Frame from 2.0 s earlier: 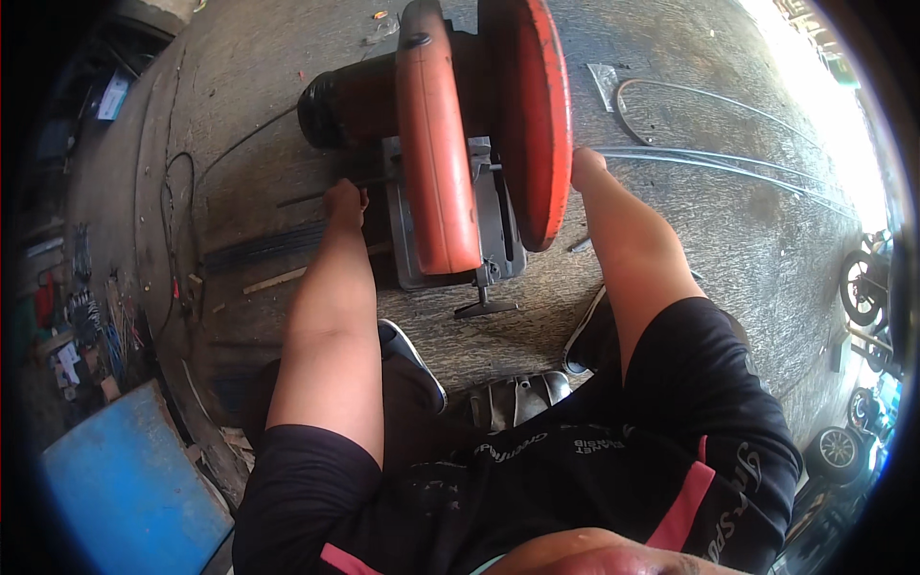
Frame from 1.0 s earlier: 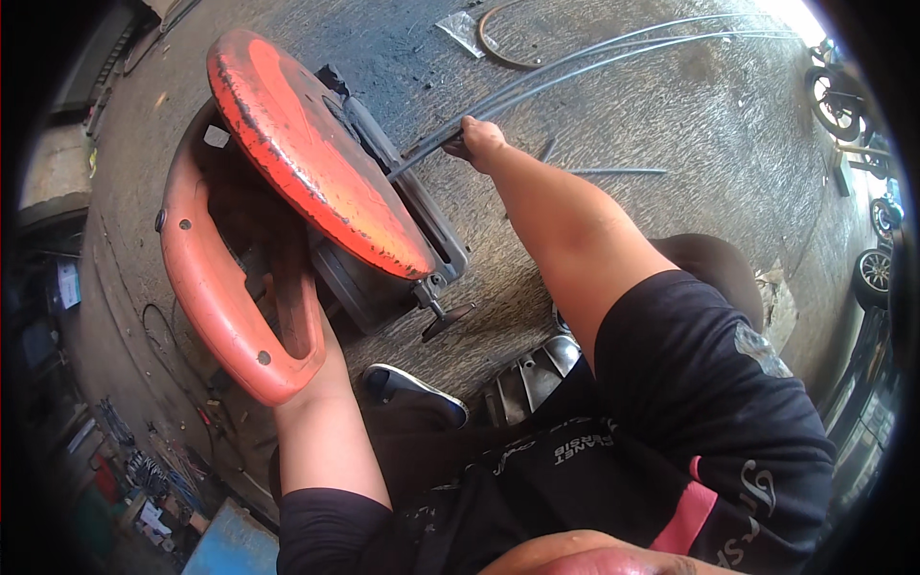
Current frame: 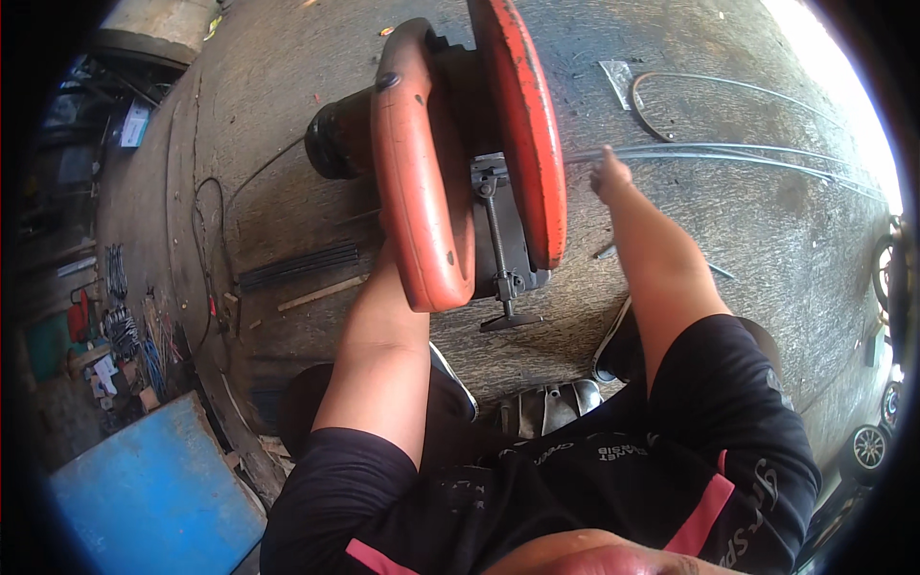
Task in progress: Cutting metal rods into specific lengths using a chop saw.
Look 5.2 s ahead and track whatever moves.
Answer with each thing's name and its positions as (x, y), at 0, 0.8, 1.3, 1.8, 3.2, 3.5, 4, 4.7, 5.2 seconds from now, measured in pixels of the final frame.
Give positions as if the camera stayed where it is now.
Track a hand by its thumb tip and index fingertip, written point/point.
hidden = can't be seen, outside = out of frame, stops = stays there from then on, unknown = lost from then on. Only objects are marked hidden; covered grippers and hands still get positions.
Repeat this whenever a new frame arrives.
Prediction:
bundle of long steel rods: (632, 152) (628, 155) (656, 151) (661, 151) (635, 154) (644, 153) (658, 151) (669, 151) (665, 151)
left hand: (394, 202)/(406, 212) (381, 208)/(404, 208) (390, 221)/(398, 217) (384, 230)/(389, 223) (398, 212)/(400, 212) (392, 202)/(399, 203) (387, 204)/(398, 206) (373, 204)/(384, 202) (373, 202)/(381, 203)
right hand: (604, 141)/(596, 160) (568, 179)/(572, 176) (612, 150)/(613, 157) (583, 154)/(593, 161) (586, 147)/(583, 159) (605, 161)/(609, 162) (606, 149)/(594, 151) stops

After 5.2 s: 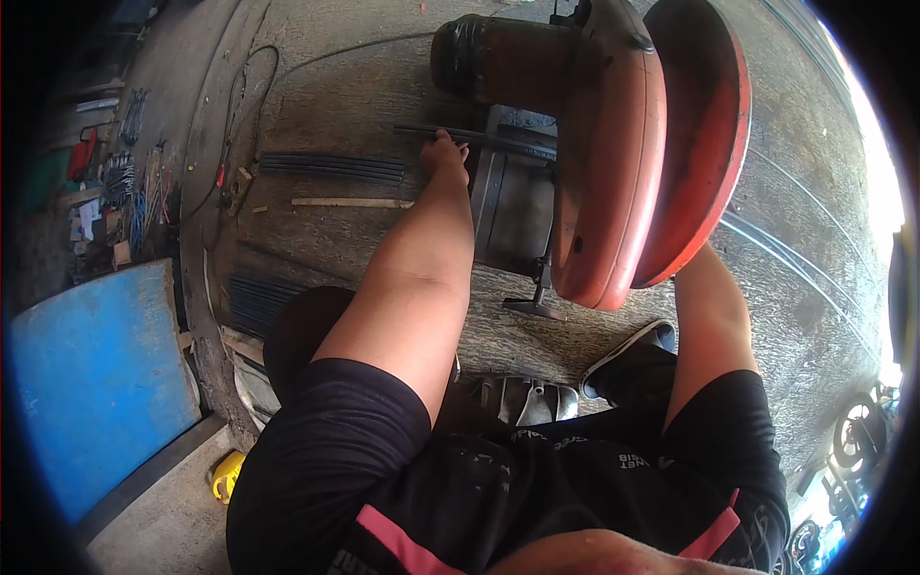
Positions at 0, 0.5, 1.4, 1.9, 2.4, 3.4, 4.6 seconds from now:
bundle of long steel rods: (733, 221) (713, 212) (712, 211) (714, 212) (706, 209) (749, 230) hidden
red chop saw: (611, 144) (611, 144) (611, 144) (611, 144) (611, 144) (615, 152) (587, 174)
short dark metal rod: (453, 135) (442, 135) (428, 135) (422, 134) (421, 132) (419, 129) hidden
left hand: (439, 132)/(445, 135) (430, 131)/(440, 133) (405, 127)/(414, 131) stops
right hand: (681, 186)/(667, 178) (669, 177)/(666, 180) (650, 171)/(649, 174) (644, 169)/(641, 171) (640, 170)/(634, 176) (678, 58)/(715, 20) (664, 174)/(702, 108)

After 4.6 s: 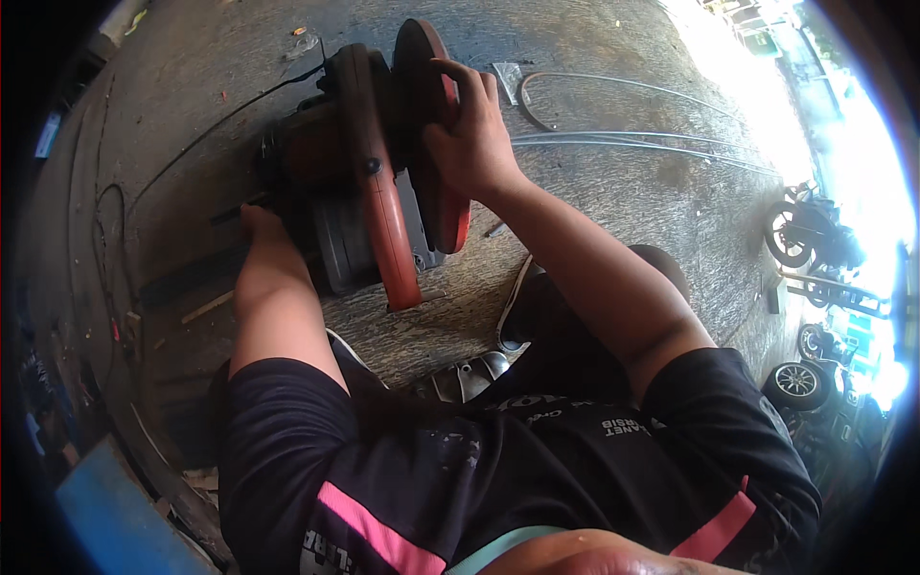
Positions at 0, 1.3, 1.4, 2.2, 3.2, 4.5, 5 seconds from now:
bundle of long steel rods: hidden hidden hidden (536, 135) (529, 140) (516, 185) (516, 185)
short dark metal rod: hidden hidden hidden (262, 203) (259, 201) (222, 251) (239, 288)
right hand: (438, 127)/(442, 61) (441, 148)/(444, 81) (441, 150)/(445, 84) (446, 160)/(446, 108) (451, 159)/(448, 106) (308, 241)/(296, 221) (319, 291)/(311, 271)

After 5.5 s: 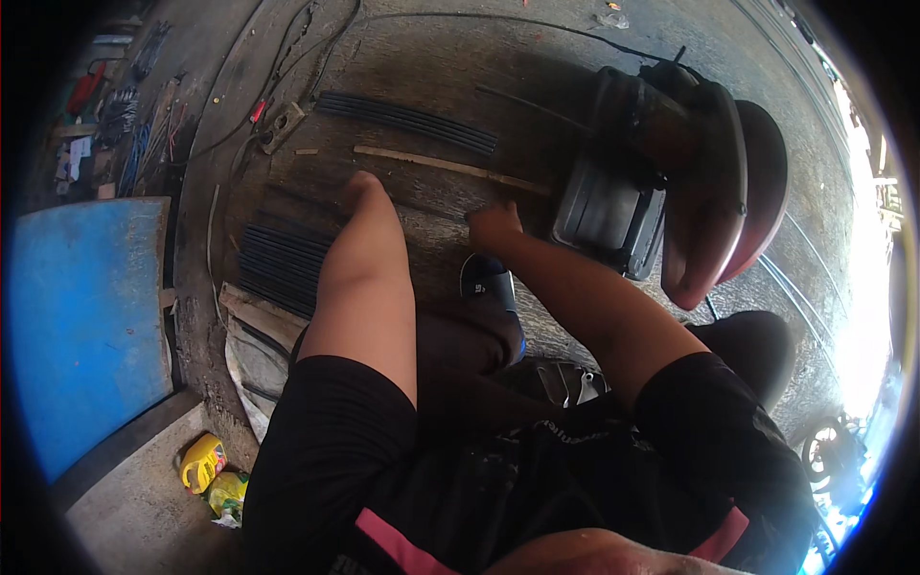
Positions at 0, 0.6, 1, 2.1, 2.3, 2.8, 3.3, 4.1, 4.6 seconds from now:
vise screw T-handle: hidden hidden (638, 303) (637, 293) (627, 295) (617, 296) (623, 283) (604, 282) (604, 284)
left hand: (363, 178)/(365, 187) (481, 153)/(486, 162) (600, 245)/(595, 254) (585, 233)/(579, 244) (579, 229)/(572, 247) (593, 250)/(599, 252) (582, 250)/(587, 250) (581, 249)/(584, 244) (571, 248)/(579, 250)
right hand: (480, 237)/(473, 226) (541, 279)/(534, 269) (605, 291)/(597, 268) (612, 268)/(619, 268) (600, 269)/(608, 274) (604, 256)/(595, 273) (606, 267)/(599, 274) (589, 273)/(596, 270) (603, 275)/(611, 279)

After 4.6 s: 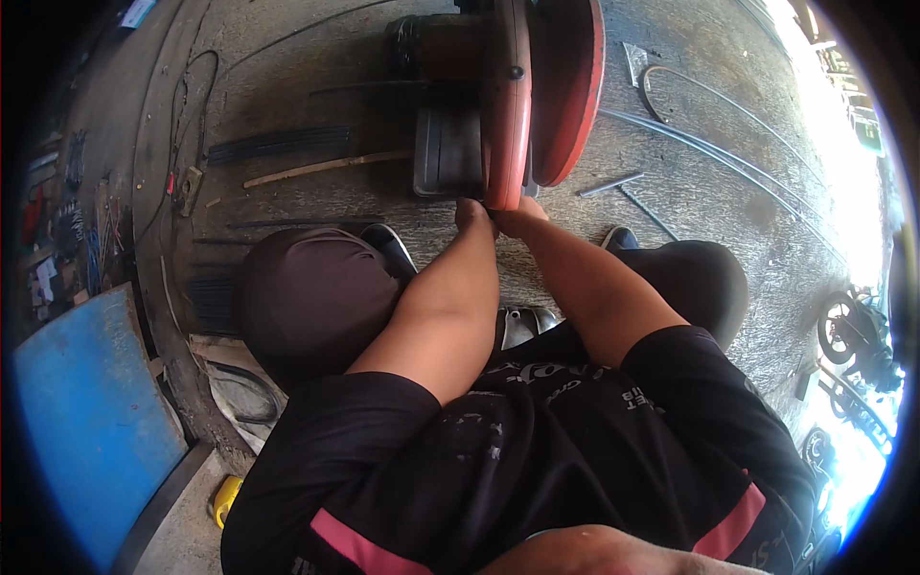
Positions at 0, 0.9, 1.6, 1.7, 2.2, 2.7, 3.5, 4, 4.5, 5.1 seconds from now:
red chop saw: (510, 86) (510, 86) (510, 86) (510, 86) (517, 82) (498, 66) (514, 27) (508, 59) (503, 69) (502, 69)
vise screw T-handle: (493, 218) (491, 222) (506, 197) (505, 200) (500, 215) stops
left hand: (463, 196)/(477, 195) (463, 191)/(476, 204) (485, 179)/(477, 186) (485, 174)/(471, 179) (549, 64)/(501, 19) (518, 100)/(496, 105) outside (539, 90)/(517, 98) (528, 111)/(499, 111) (528, 115)/(497, 113)
right hand: (491, 210)/(508, 211) (482, 213)/(501, 214) (511, 197)/(516, 191) (519, 186)/(524, 182) (566, 82)/(568, 56) (553, 91)/(587, 47) outside (563, 38)/(597, 20) (555, 63)/(594, 36) (555, 68)/(595, 39)

